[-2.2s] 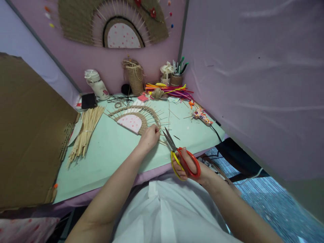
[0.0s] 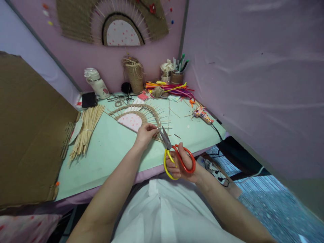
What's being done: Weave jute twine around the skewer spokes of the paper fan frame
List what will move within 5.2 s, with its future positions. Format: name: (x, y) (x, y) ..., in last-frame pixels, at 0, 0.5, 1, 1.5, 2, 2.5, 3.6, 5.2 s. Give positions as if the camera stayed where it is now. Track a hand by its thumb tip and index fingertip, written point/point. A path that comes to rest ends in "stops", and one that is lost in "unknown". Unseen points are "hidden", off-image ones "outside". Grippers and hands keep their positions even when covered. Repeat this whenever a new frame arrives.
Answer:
scissors with red and yellow handles: (172, 150) (171, 149) (166, 149) (170, 149) (168, 152) (168, 152) (168, 148) (186, 140)
left hand: (159, 129)/(156, 128) (161, 130)/(158, 129) (160, 132)/(159, 130) (162, 130)/(162, 129) (161, 128)/(162, 130) stops
right hand: (180, 141)/(169, 158) (180, 140)/(168, 156) (170, 142)/(161, 155) (170, 145)/(165, 155) (172, 146)/(165, 159) (172, 146)/(164, 160) (175, 143)/(164, 156) (180, 146)/(190, 147)

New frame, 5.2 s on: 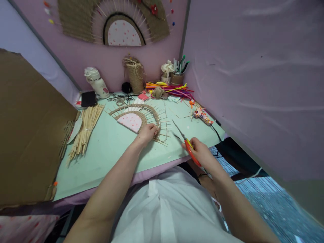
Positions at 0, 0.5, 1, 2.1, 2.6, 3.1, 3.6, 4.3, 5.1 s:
scissors with red and yellow handles: (186, 141) (174, 140) (177, 134) (165, 128) (164, 128) (162, 128) (165, 127) (177, 120) (177, 119)
paper fan frame with skewer spokes: hidden (137, 119) hidden (133, 118) (132, 118) (130, 118) (130, 118) (132, 120) (132, 120)
jute twine strand: hidden (160, 128) hidden (150, 130) (149, 130) (147, 129) (150, 128) (153, 131) (154, 133)
right hand: (180, 146)/(189, 148) (168, 151)/(179, 146) (172, 142)/(183, 137) (166, 139)/(167, 126) (166, 138)/(166, 126) (163, 138)/(166, 128) (165, 135)/(170, 130) (177, 125)/(184, 122) (155, 134)/(154, 136)

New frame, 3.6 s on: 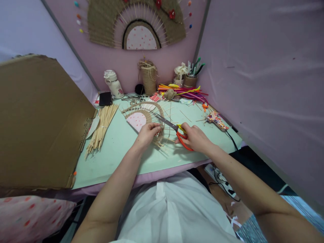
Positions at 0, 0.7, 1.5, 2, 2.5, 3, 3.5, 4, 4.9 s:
scissors with red and yellow handles: (177, 129) (189, 123) stops
jute twine strand: (161, 129) (164, 132) (164, 134) (166, 134) (166, 133) (165, 135) (165, 134) (166, 135) (168, 135)
left hand: (162, 128)/(162, 128) (162, 132)/(163, 131) (164, 134)/(164, 132) (164, 135)/(166, 132) (164, 134)/(166, 134) (162, 135)/(165, 137) (162, 135)/(164, 137) (164, 136)/(166, 138) (167, 133)/(168, 136)
right hand: (176, 137)/(181, 132) (189, 128)/(196, 126) (165, 135)/(165, 137) (167, 135)/(168, 136) (167, 135)/(167, 136) (167, 137)/(167, 138) (167, 135)/(166, 137) (167, 136)/(166, 139) (170, 134)/(169, 137)

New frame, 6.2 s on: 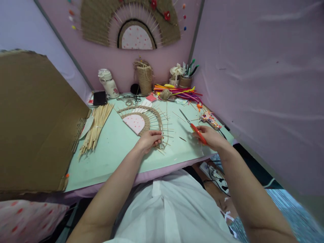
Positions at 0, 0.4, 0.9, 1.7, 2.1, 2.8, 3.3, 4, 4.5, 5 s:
scissors with red and yellow handles: (192, 126) (182, 153) (179, 153) (179, 153) (178, 153) (177, 153) (174, 155) (178, 153) (182, 151) (176, 144)
right hand: (191, 134)/(193, 134) (188, 151)/(183, 161) (182, 151)/(180, 161) (182, 151)/(179, 161) (181, 151)/(180, 162) (180, 152)/(178, 163) (173, 156)/(176, 163) (176, 157)/(184, 159) (179, 163)/(186, 155) (172, 155)/(181, 149)

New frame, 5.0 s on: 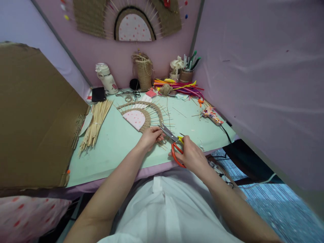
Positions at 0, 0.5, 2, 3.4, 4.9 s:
scissors with red and yellow handles: (176, 140) (174, 140) (186, 123) stops
right hand: (172, 152)/(181, 145) (169, 151)/(179, 144) (172, 127)/(171, 129) (166, 133)/(166, 135) (167, 130)/(166, 134)

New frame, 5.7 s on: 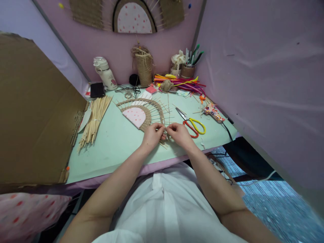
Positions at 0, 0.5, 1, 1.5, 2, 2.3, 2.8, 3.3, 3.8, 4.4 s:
left hand: (165, 127)/(165, 129) (166, 126)/(165, 128) (170, 131)/(166, 128) (169, 131)/(167, 133) (166, 135)/(168, 137) (166, 134)/(167, 136) (166, 134)/(166, 137) (168, 132)/(167, 133) (168, 130)/(167, 132) (169, 132)/(167, 135)
right hand: (167, 128)/(167, 133) (170, 129)/(167, 133) (170, 134)/(169, 136) (172, 132)/(170, 134) (170, 133)/(168, 136) (170, 133)/(169, 134) (170, 133)/(168, 134) (168, 129)/(170, 132) (170, 129)/(170, 133) (171, 132)/(171, 135)

